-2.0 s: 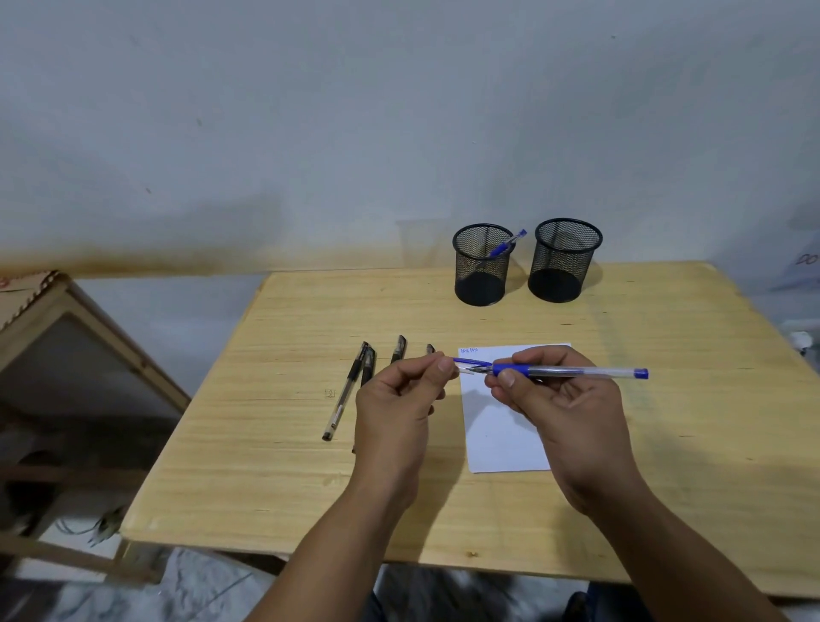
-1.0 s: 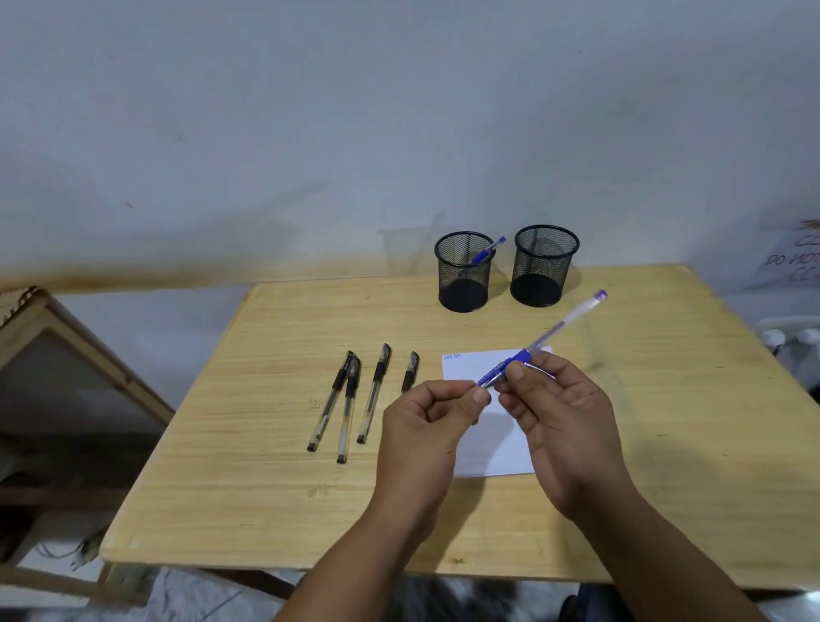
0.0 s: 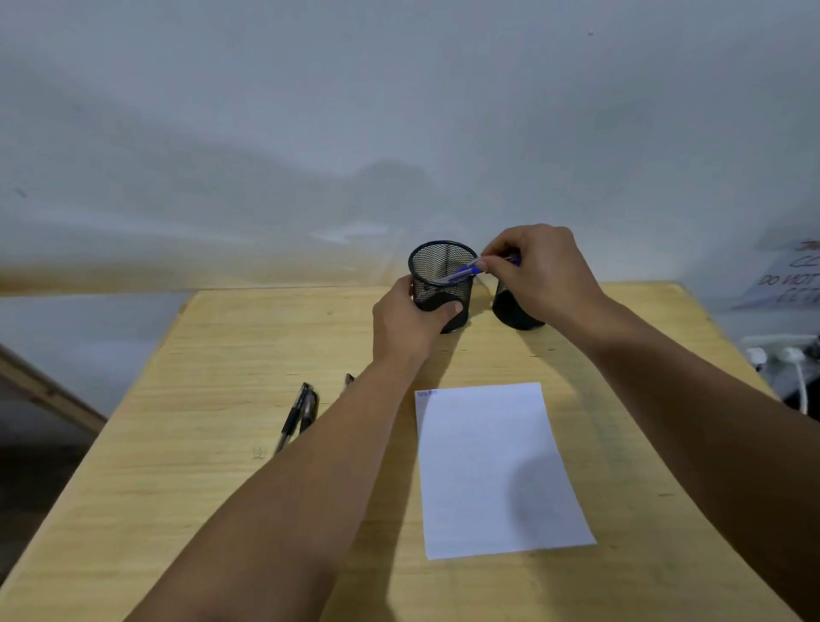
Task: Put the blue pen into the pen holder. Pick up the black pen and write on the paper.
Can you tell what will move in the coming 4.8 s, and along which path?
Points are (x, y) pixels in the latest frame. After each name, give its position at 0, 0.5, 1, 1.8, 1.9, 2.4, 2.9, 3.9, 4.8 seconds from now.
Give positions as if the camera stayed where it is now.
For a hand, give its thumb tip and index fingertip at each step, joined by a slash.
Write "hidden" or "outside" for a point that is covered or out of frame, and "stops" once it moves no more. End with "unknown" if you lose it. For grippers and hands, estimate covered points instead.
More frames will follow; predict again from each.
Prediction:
black pen: (345, 597) (345, 597) (345, 597) outside outside outside hidden outside (546, 530)
clear pen cap with black clip: hidden hidden hidden hidden hidden hidden hidden (389, 441) (385, 420)
left hand: (457, 304)/(431, 286) (423, 355)/(392, 313) (368, 524)/(366, 467) (380, 521)/(389, 489) (392, 514)/(402, 486) (452, 498)/(459, 475) (439, 441)/(458, 448) (390, 422)/(382, 407) (454, 495)/(432, 448)
right hand: (482, 255)/(483, 258) (486, 301)/(484, 285) (388, 391)/(381, 368) (408, 378)/(409, 341) (425, 373)/(425, 343) (473, 400)/(459, 378) (457, 453)/(449, 470) (487, 483)/(478, 448) (492, 403)/(485, 393)

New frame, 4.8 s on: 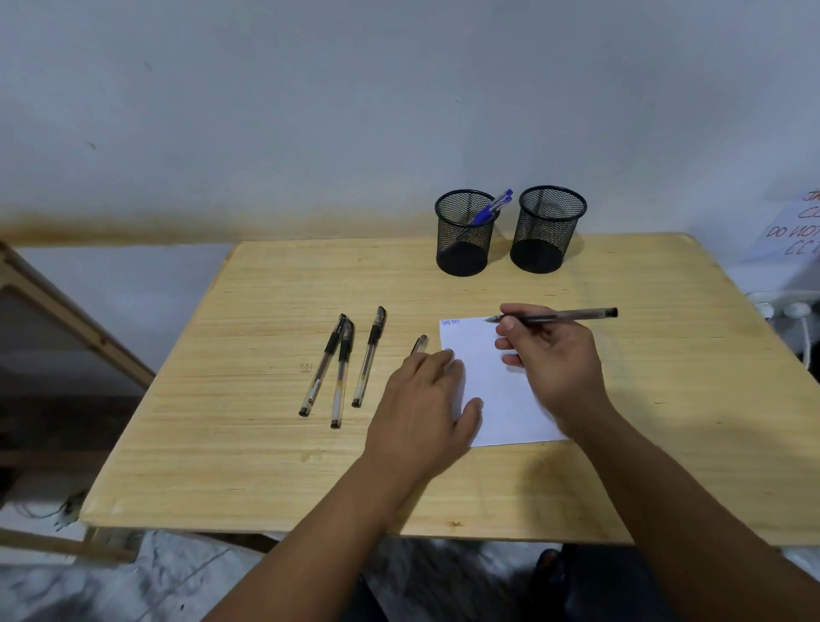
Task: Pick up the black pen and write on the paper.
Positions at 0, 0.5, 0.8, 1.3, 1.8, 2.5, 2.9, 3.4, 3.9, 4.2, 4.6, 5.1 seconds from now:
black pen: (553, 317) (508, 289) (512, 289) (509, 296) (508, 297) (530, 289) (571, 299) (621, 349) (597, 367) (596, 375) (604, 395) (578, 396)
clear pen cap with black clip: (419, 345) (419, 345) (419, 345) (419, 345) (419, 345) (419, 345) (419, 345) (417, 336) (428, 331) (450, 367) (477, 374) (505, 386)
left hand: (475, 398)/(455, 365) (478, 394)/(451, 343) (485, 393)/(452, 334) (486, 392)/(455, 331) (486, 391)/(457, 330) (489, 393)/(456, 333) (465, 374)/(449, 336) (415, 332)/(409, 351) (428, 334)/(438, 306) (444, 360)/(444, 346) (464, 378)/(459, 357) (494, 398)/(484, 375)
right hand: (509, 318)/(504, 309) (478, 300)/(474, 295) (477, 305)/(483, 298) (472, 312)/(482, 305) (472, 313)/(479, 306) (488, 301)/(497, 298) (523, 308)/(527, 301) (564, 358)/(566, 349) (541, 379)/(544, 371) (533, 388)/(541, 377) (540, 397)/(549, 384) (533, 399)/(539, 382)

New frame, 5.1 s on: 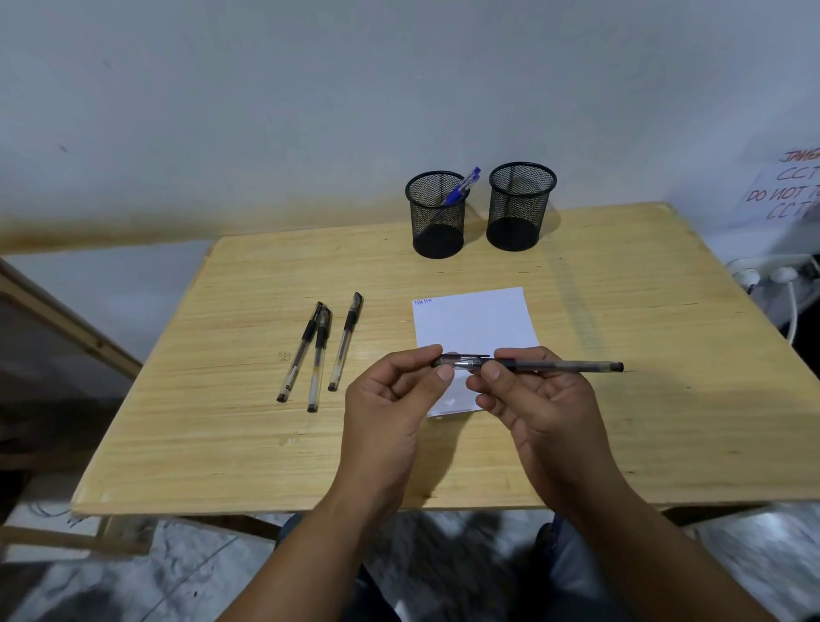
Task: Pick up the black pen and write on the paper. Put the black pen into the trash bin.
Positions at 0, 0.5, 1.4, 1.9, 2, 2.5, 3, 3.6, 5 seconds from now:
black pen: (532, 365) (546, 379) (721, 393) outside outside outside hidden hidden hidden
black pen: (345, 341) (345, 341) (345, 341) (345, 341) (345, 341) (345, 341) (345, 341) (345, 341) (351, 300)
left hand: (451, 372)/(443, 351) (458, 373)/(453, 357) (633, 370)/(632, 352) outside outside outside outside (580, 361)/(585, 346) (351, 383)/(345, 371)
right hand: (489, 371)/(497, 355) (495, 382)/(502, 365) (684, 380)/(689, 370) outside outside outside outside (758, 396)/(761, 382) (354, 261)/(356, 247)

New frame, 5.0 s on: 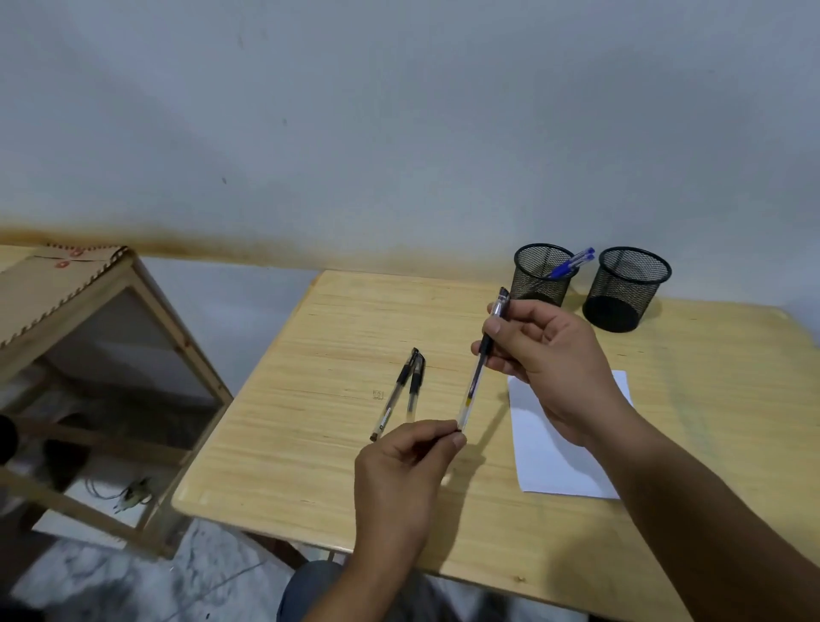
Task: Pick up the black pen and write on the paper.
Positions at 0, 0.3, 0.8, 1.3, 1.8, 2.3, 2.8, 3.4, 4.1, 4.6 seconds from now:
black pen: (482, 360) (519, 372) (571, 413) (592, 386) (588, 435) (590, 452) (592, 432) (609, 357) (594, 356) (591, 366)
clear pen cap with black clip: hidden hidden hidden hidden (549, 337) (493, 371) stops
left hand: (460, 440)/(457, 426) (506, 456)/(500, 442) (530, 351)/(527, 332) (559, 341)/(565, 336) (515, 320)/(510, 312) (488, 347)/(483, 358) (545, 412)/(514, 365) (548, 433)/(518, 375) (545, 446)/(518, 384) (546, 446)/(518, 383)
right hand: (487, 323)/(489, 310) (526, 334)/(519, 323) (553, 373)/(544, 362) (569, 371)/(566, 379) (578, 400)/(565, 371) (576, 415)/(568, 399) (595, 417)/(589, 379) (576, 363)/(569, 356) (556, 364)/(556, 364) (548, 371)/(552, 376)

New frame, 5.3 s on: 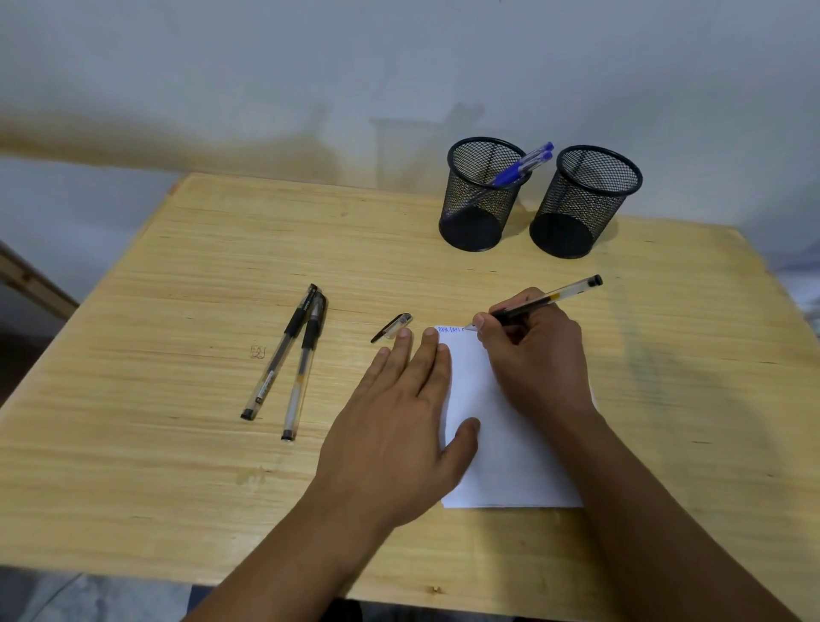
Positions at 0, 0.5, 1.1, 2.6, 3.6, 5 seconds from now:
black pen: (536, 304) (537, 303) (538, 301) (543, 300) (599, 352) (581, 382)
clear pen cap with black clip: (392, 327) (392, 327) (392, 327) (392, 327) (407, 328) (488, 356)
left hand: (476, 413)/(444, 331) (475, 414)/(444, 332) (476, 411)/(444, 330) (477, 413)/(445, 329) (402, 322)/(402, 329) (436, 350)/(431, 329)
right hand: (483, 311)/(488, 317) (482, 313)/(490, 318) (484, 311)/(490, 316) (488, 312)/(499, 319) (540, 356)/(540, 359) (509, 380)/(525, 359)

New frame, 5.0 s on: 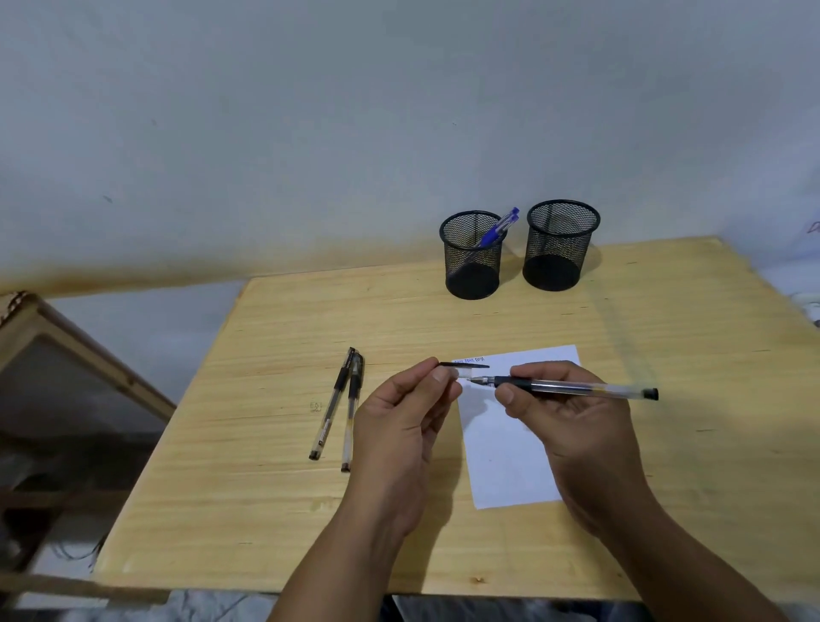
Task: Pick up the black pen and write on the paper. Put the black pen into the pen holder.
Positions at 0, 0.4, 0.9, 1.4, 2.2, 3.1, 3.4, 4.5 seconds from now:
black pen: (564, 387) (564, 385) (557, 398) (569, 302) (516, 217) (478, 246) stops
black pen: (351, 412) (351, 412) (351, 412) (351, 412) (351, 412) (351, 412) (351, 412) (474, 374)
left hand: (444, 378)/(440, 364) (449, 380)/(445, 365) (468, 394)/(462, 380) (505, 366)/(498, 359) (480, 281)/(459, 269) (395, 372)/(395, 346) (358, 443)/(356, 436) (466, 433)/(458, 425)
right hand: (501, 393)/(510, 375) (511, 387)/(514, 374) (509, 402)/(504, 391) (539, 335)/(535, 326) (538, 195)/(523, 199) (437, 310)/(428, 285) (358, 361)/(361, 340) (475, 336)/(463, 326)

